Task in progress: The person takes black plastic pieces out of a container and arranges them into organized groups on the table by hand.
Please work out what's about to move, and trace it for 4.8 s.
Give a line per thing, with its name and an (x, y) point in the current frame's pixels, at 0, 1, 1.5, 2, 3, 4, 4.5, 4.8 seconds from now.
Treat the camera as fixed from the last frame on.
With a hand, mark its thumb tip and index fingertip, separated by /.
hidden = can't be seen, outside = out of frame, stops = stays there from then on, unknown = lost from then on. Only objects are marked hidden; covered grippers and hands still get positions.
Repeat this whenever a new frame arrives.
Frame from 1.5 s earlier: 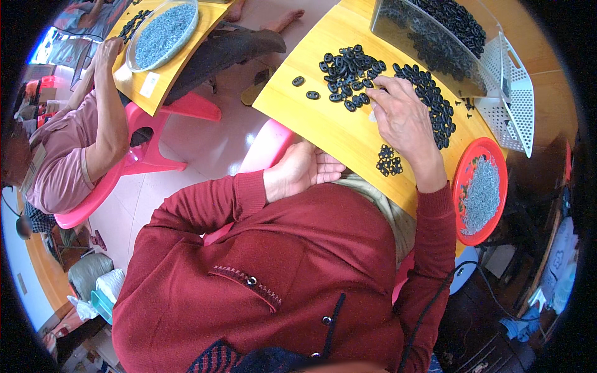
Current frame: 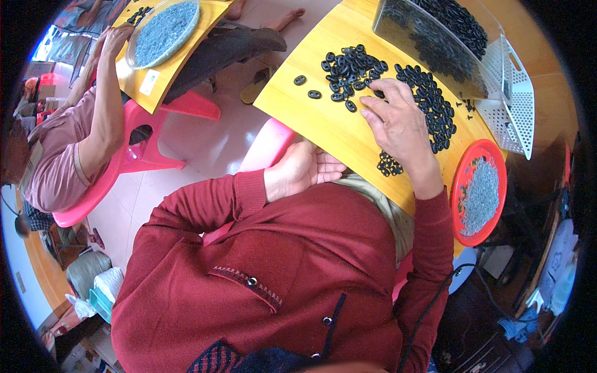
small black rectangular plastic piece: hidden hidden hidden (351, 101) (351, 101) (355, 109) (355, 111) (355, 115)
right hand: (366, 114)/(365, 101) (365, 103)/(359, 92) (364, 104)/(362, 90) (367, 97)/(366, 87) (386, 99)/(385, 91) (377, 123)/(363, 108) (379, 128)/(365, 111) (378, 131)/(364, 115)

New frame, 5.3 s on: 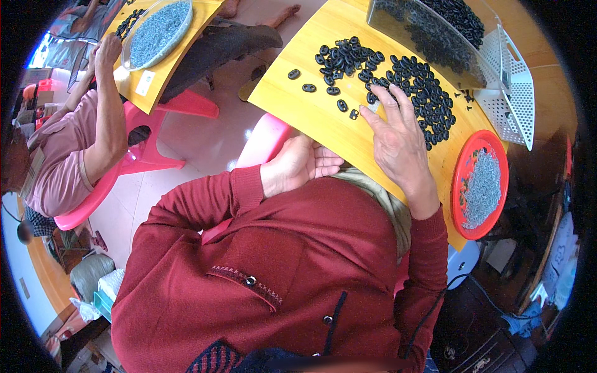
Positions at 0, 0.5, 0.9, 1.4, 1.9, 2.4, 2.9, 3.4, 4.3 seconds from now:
small black rectangular plastic piece: (354, 114) (352, 114) (362, 131) (362, 132) (362, 137) stops
small black rectangular plastic piece: hidden hidden hidden hidden hidden hidden hidden (342, 85) (347, 97)
right hand: (379, 126)/(366, 110) (366, 138)/(358, 122) (368, 150)/(369, 134) (365, 153)/(366, 134) (363, 102)/(356, 88) (351, 90)/(346, 74) (348, 89)/(341, 74) (366, 95)/(356, 81) (371, 115)/(354, 96)

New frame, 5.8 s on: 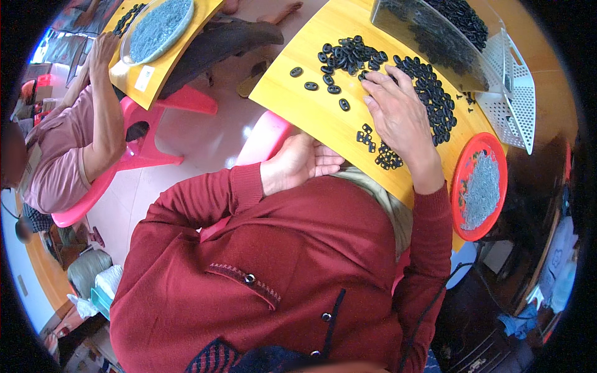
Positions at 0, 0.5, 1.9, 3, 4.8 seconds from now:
right hand: (370, 98)/(368, 82) (377, 89)/(370, 76) (382, 69)/(381, 63) (388, 68)/(386, 64) (377, 105)/(376, 99)

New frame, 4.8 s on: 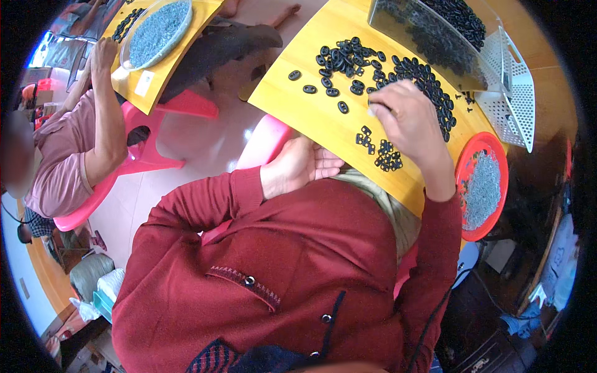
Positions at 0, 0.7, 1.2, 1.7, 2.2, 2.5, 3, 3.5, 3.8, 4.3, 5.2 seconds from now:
small black rectangular plastic piece: hidden hidden hidden hidden hidden hidden hidden hidden (361, 87) (354, 102) (360, 124)
right hand: (377, 107)/(376, 101) (363, 86)/(360, 69) (351, 71)/(348, 61) (360, 70)/(357, 65) (376, 65)/(370, 61) (382, 75)/(371, 72) (390, 79)/(376, 76) (390, 90)/(377, 84) (383, 94)/(371, 86) (375, 114)/(365, 103) (394, 117)/(379, 107)

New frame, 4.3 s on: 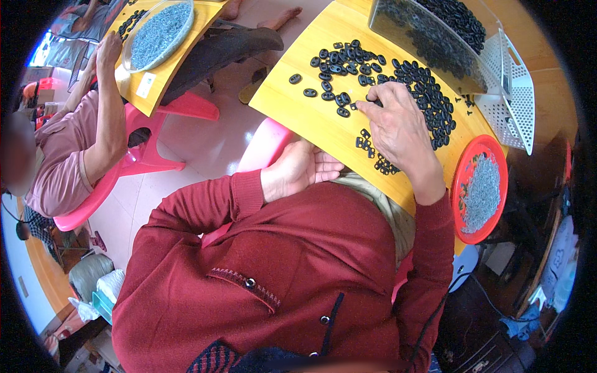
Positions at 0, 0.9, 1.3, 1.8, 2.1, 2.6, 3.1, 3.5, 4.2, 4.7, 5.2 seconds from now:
small black rectangular plastic piece: (354, 106) (360, 131) stops
small black rectangular plastic piece: hidden hidden hidden hidden hidden hidden (363, 99) (364, 125) stops
right hand: (375, 118)/(365, 107) (394, 121)/(379, 111) (398, 114)/(386, 103) (383, 105)/(380, 95) (380, 95)/(381, 83) (375, 94)/(376, 82) (372, 108)/(368, 99) (384, 124)/(370, 116) (382, 93)/(384, 83) (376, 94)/(377, 85) (371, 102)/(371, 92)

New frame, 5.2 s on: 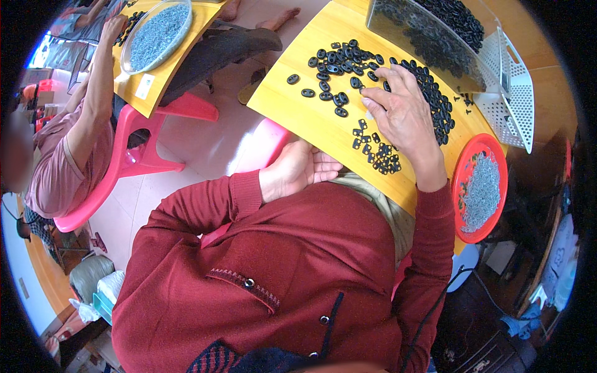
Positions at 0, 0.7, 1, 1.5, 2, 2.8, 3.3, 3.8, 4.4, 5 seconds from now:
small black rectangular plastic piece: (362, 90) (360, 116) (363, 124) stops
right hand: (370, 102)/(369, 92) (383, 124)/(368, 119) (387, 102)/(376, 93) (373, 82)/(366, 72) (374, 77)/(368, 66) unknown

